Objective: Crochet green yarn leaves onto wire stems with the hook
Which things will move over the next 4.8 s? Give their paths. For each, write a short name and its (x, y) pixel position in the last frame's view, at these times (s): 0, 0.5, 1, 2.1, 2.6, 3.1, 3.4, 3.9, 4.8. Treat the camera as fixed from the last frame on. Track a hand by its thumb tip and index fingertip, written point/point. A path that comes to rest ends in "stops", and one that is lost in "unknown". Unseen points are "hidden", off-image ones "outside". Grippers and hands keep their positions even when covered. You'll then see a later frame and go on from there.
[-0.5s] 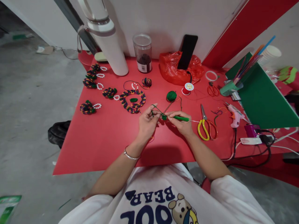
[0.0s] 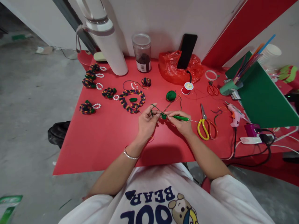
green-handled crochet hook: (180, 118) (181, 118) (181, 119) (180, 120) (180, 119) (180, 122) (180, 122) (178, 122) (174, 127)
right hand: (168, 117)/(169, 117) (168, 117)/(169, 117) (169, 118)/(169, 118) (168, 118)/(167, 118) (168, 117)/(168, 118) (167, 117)/(166, 119) (168, 117)/(166, 119) (167, 117)/(165, 118) (164, 120)/(160, 117)

